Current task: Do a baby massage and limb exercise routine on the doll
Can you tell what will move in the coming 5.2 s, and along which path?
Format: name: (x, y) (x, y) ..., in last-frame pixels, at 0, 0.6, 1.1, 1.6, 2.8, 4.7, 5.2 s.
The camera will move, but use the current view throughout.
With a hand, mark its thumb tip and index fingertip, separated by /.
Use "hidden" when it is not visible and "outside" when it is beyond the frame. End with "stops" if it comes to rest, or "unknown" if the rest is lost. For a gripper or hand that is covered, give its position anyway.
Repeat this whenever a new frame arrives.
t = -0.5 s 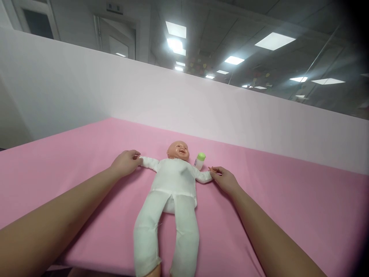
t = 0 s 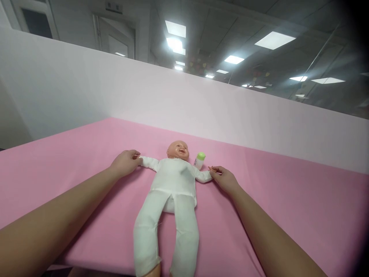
left hand: (141, 159)/(139, 155) (141, 160)/(140, 156) (142, 160)/(140, 157) (142, 160)/(140, 157) (142, 160)/(140, 157) (159, 166)/(160, 160) (160, 175)/(169, 167)
right hand: (211, 172)/(211, 169) (211, 172)/(211, 169) (211, 172)/(211, 169) (211, 172)/(211, 169) (211, 172)/(211, 169) (205, 169)/(207, 158) (196, 184)/(184, 174)

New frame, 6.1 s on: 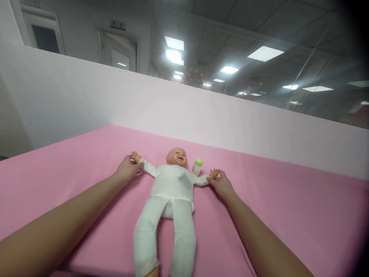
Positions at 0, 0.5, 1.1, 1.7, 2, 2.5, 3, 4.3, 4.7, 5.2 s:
left hand: (145, 163)/(136, 158) (162, 173)/(166, 167) (160, 171)/(163, 164) (144, 164)/(141, 166) (146, 164)/(144, 164) (159, 177)/(165, 166) (159, 173)/(161, 162) (164, 177)/(168, 169) (165, 176)/(166, 169) (147, 160)/(143, 160)
right hand: (209, 177)/(217, 169) (197, 182)/(193, 169) (196, 181)/(194, 170) (209, 175)/(209, 180) (210, 176)/(211, 179) (198, 180)/(195, 174) (195, 184)/(192, 175) (195, 185)/(189, 177) (193, 184)/(190, 176) (213, 173)/(213, 170)

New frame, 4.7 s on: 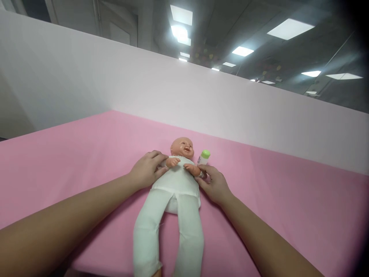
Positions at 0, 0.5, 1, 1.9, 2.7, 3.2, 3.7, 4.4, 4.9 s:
left hand: (168, 167)/(169, 159) (148, 149)/(144, 148) (159, 161)/(159, 157) (148, 151)/(144, 149) (166, 170)/(173, 163) (166, 169)/(171, 163) unknown
right hand: (198, 177)/(195, 168) (219, 165)/(219, 163) (206, 171)/(207, 156) (218, 164)/(221, 157) (197, 180)/(193, 169) (199, 179)/(195, 169) (219, 166)/(227, 163) (202, 179)/(198, 171) (197, 184)/(190, 178)

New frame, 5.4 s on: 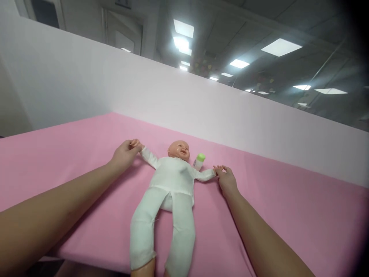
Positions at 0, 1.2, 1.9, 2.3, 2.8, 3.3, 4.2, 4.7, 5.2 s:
baby doll in white outfit: (172, 185) (175, 185) stops
left hand: (141, 147)/(139, 147) outside/(150, 247) (163, 195)/(161, 173) (171, 185)/(168, 169) (121, 273)/(126, 232) (125, 251)/(127, 216) (167, 185)/(161, 166) (143, 221)/(136, 189) (126, 242)/(121, 205)
right hand: (215, 167)/(219, 166) (216, 170)/(220, 168) (191, 181)/(183, 172) (192, 180)/(185, 170) (215, 169)/(220, 164) (213, 171)/(220, 161) (193, 178)/(188, 168) (215, 168)/(218, 162) (214, 170)/(219, 164)

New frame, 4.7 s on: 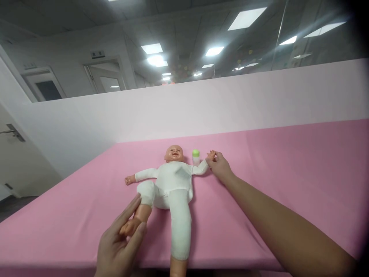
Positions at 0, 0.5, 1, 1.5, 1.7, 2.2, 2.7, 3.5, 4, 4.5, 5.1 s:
left hand: (144, 222)/(136, 199) (130, 239)/(123, 214) (159, 196)/(153, 177) (158, 194)/(153, 177) (153, 204)/(147, 184) (132, 245)/(128, 218) (150, 205)/(145, 185) (155, 195)/(152, 178) (133, 248)/(130, 222) (124, 246)/(121, 220) (155, 197)/(153, 181)
right hand: (208, 159)/(211, 152) (208, 162)/(213, 154) (188, 178)/(178, 173) (190, 175)/(184, 168) (198, 165)/(199, 155) (210, 165)/(214, 162) (193, 171)/(188, 162) (195, 168)/(194, 161) (209, 165)/(213, 158) (206, 163)/(212, 151) (186, 178)/(176, 175)

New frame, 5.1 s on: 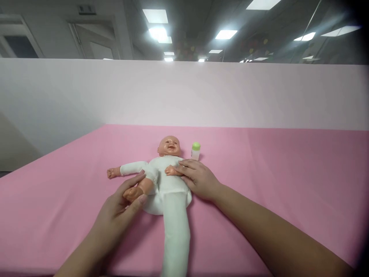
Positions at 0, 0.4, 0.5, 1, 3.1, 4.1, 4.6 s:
left hand: (144, 196)/(143, 175) (143, 197)/(142, 175) (139, 200)/(138, 178) (97, 272)/(99, 234) unknown
right hand: (182, 175)/(171, 170) (188, 168)/(185, 155) (195, 161)/(196, 148) (208, 160)/(210, 158) (208, 158)/(217, 145) (194, 162)/(191, 151) (214, 156)/(217, 149)

